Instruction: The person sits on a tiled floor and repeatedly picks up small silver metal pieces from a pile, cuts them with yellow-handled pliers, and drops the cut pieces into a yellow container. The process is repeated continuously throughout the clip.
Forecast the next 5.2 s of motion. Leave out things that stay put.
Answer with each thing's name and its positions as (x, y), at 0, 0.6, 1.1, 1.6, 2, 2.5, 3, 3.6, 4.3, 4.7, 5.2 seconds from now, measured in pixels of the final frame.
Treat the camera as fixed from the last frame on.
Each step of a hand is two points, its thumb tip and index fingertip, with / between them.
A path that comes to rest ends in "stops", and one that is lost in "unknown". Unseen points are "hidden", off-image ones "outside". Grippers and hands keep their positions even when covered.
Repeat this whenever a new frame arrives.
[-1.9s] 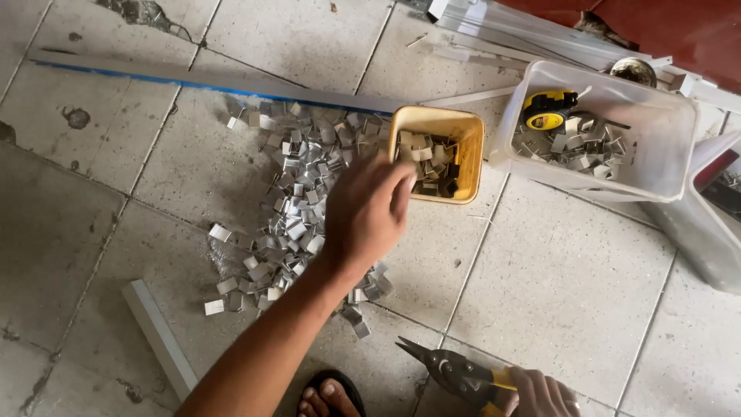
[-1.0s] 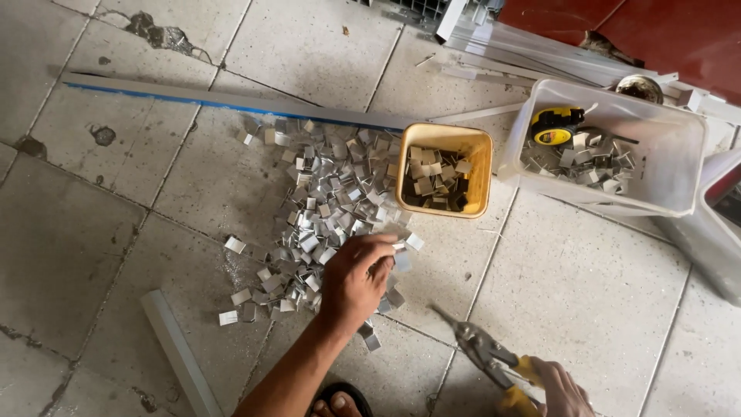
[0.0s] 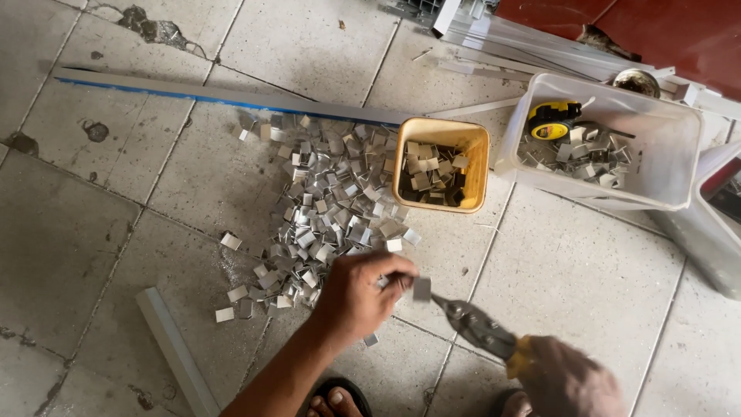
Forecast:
yellow-handled metal snips: (489, 334) (449, 398) (458, 394) (476, 337) (473, 350) (468, 360) (470, 336) (489, 344) (459, 397) (489, 334) (494, 331)
small silver metal bracket: hidden hidden hidden (365, 234) (357, 256) (330, 258) (390, 298) (404, 312) (409, 299) (402, 296) (399, 293)
left hand: (408, 276)/(409, 275) (374, 206)/(376, 202) (391, 215)/(390, 213) (369, 249)/(365, 245) (362, 262)/(363, 254) (351, 260)/(351, 258) (397, 320)/(356, 253) (402, 335)/(365, 237) (405, 315)/(387, 236) (417, 304)/(408, 287) (410, 294)/(409, 281)
right hand: (527, 355)/(522, 354) (473, 397)/(491, 385) (469, 407)/(501, 389) (489, 403)/(490, 342) (483, 394)/(484, 356) (469, 406)/(485, 358) (464, 385)/(503, 323) (492, 361)/(507, 350) (493, 379)/(500, 360) (474, 364)/(537, 325) (498, 364)/(550, 316)

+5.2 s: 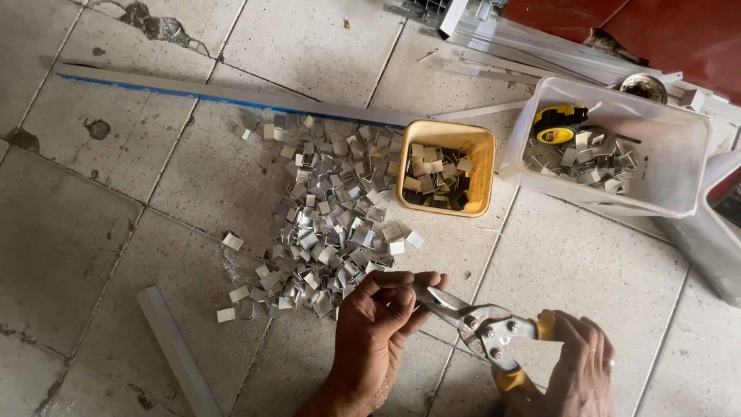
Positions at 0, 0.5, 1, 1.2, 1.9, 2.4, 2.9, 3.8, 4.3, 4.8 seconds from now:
yellow-handled metal snips: (498, 334) (495, 329) (476, 360) (459, 394) (470, 391) (520, 328) (477, 352) (441, 410) (444, 408) (475, 366)
small silver metal bracket: hidden hidden hidden hidden hidden (387, 254) (415, 303) (421, 159) hidden hidden
left hand: (416, 296)/(415, 283) (412, 292)/(410, 282) (403, 217)/(401, 216) (437, 175)/(432, 156) (407, 239)/(408, 225) (389, 265)/(399, 235) (408, 282)/(412, 289) (410, 190)/(431, 161) (386, 235)/(382, 232) (370, 260)/(372, 259)
right hand: (501, 366)/(555, 319) (504, 358)/(555, 316) (490, 387)/(509, 372) outside/(499, 406) (498, 395)/(504, 392) (497, 396)/(504, 331) (463, 391)/(496, 338) (467, 410)/(486, 400) (464, 393)/(492, 411) (494, 396)/(498, 377)

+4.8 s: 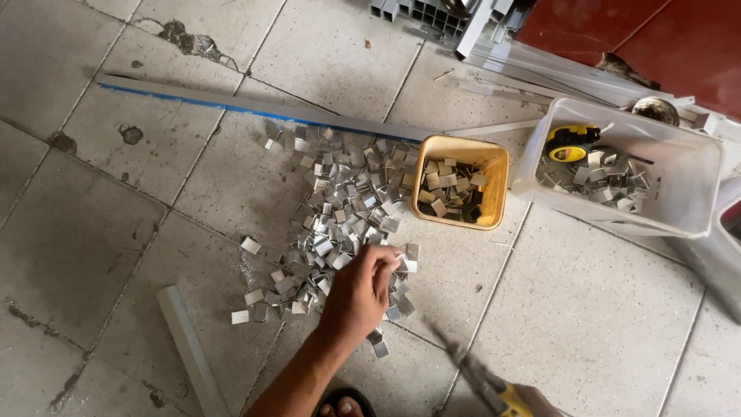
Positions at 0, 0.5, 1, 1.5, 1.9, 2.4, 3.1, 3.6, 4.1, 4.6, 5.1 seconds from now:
yellow-handled metal snips: (485, 382) (516, 350) (510, 355) (497, 351) (491, 345) (493, 342) (491, 334) (463, 410) (446, 416) (479, 384) (497, 360)
small silver metal bracket: (401, 257) (425, 278) (430, 297) (430, 291) (422, 286) (421, 285) (413, 287) hidden hidden hidden hidden
left hand: (386, 268)/(388, 267) (423, 300)/(415, 291) (422, 293)/(405, 278) (434, 304)/(426, 317) (430, 303)/(409, 305) (415, 299)/(405, 277) (413, 291)/(399, 288) (444, 208)/(447, 189) (386, 258)/(386, 246) (393, 258)/(392, 255) (417, 303)/(418, 308)
right hand: (504, 414)/(508, 394) (492, 409)/(533, 333) (485, 409)/(524, 338) (499, 405)/(547, 345) (489, 401)/(550, 345) (493, 385)/(547, 340) (502, 360)/(540, 352) outside outside/(491, 414) outside/(512, 389) outside/(529, 353)

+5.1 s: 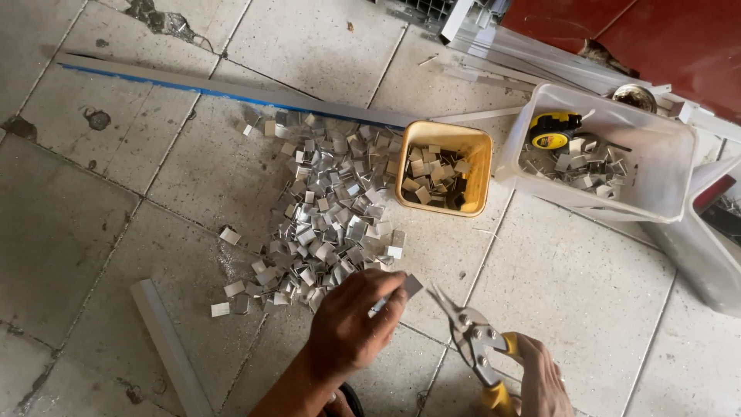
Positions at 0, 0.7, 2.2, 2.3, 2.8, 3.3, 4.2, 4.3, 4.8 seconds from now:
yellow-handled metal snips: (480, 345) (472, 340) (475, 340) (472, 341) (482, 312) (489, 307) (433, 404) (432, 402) (448, 385)
small silver metal bracket: hidden hidden (406, 254) (414, 257) (417, 242) (423, 244) hidden hidden hidden
left hand: (402, 290)/(402, 295) (401, 280)/(395, 297) (413, 272)/(404, 238) (421, 275)/(414, 243) (423, 261)/(419, 230) (430, 268)/(426, 233) (367, 199)/(363, 197) (362, 221)/(358, 210) (377, 212)/(374, 205)
right hand: (462, 410)/(512, 337) (487, 374)/(497, 356) (486, 371)/(482, 359) (486, 359)/(484, 348) (492, 370)/(520, 305) (498, 358)/(527, 307) (456, 404)/(473, 399) outside/(472, 391) (460, 397)/(485, 381)

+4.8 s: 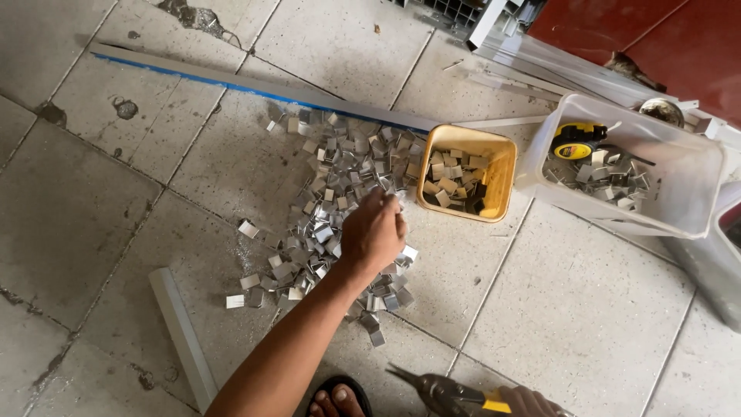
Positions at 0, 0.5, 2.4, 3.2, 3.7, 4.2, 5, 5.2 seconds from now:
yellow-handled metal snips: (459, 395) (502, 300) (468, 380) (500, 331) (495, 306) (501, 302) (447, 410) (473, 367)
small silver metal bracket: hidden hidden hidden (369, 198) (428, 255) (419, 260) hidden hidden
left hand: (397, 217)/(394, 210) (434, 244)/(425, 207) (371, 202)/(374, 179) (376, 199)/(372, 196) (421, 260)/(428, 259) (414, 262)/(423, 265) (401, 228)/(396, 234) (394, 227)/(392, 225)
right hand: (471, 408)/(496, 393) (493, 359)/(534, 310) outside/(490, 380) (500, 399)/(520, 351) (507, 350)/(547, 309) (517, 324)/(550, 317) outside/(483, 402) (490, 409)/(504, 365)

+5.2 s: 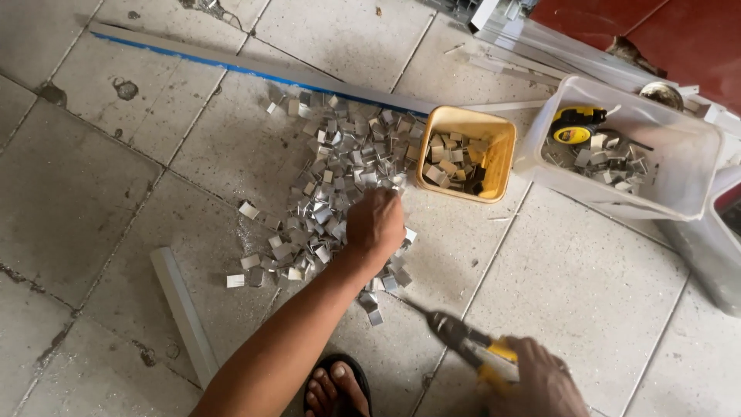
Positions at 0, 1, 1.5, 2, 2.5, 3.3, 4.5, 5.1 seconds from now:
yellow-handled metal snips: (469, 343) (478, 315) (486, 326) (436, 383) (449, 384) (492, 313) (455, 373) (464, 381)
small silver metal bracket: hidden (422, 250) (446, 283) (466, 156) hidden hidden hidden hidden
small silver metal bracket: hidden hidden hidden hidden hidden (426, 244) (468, 171) hidden
left hand: (392, 207)/(391, 205) (425, 252)/(423, 241) (440, 269)/(429, 260) (450, 153)/(439, 108) (400, 221)/(391, 236) (423, 262)/(423, 256) (453, 180)/(468, 166) (413, 222)/(411, 227)
right hand: (484, 383)/(499, 341) (462, 371)/(500, 317) (471, 363)/(502, 325) outside/(465, 394) outside/(478, 378) (487, 355)/(536, 313) (466, 403)/(488, 375) outside/(495, 378)

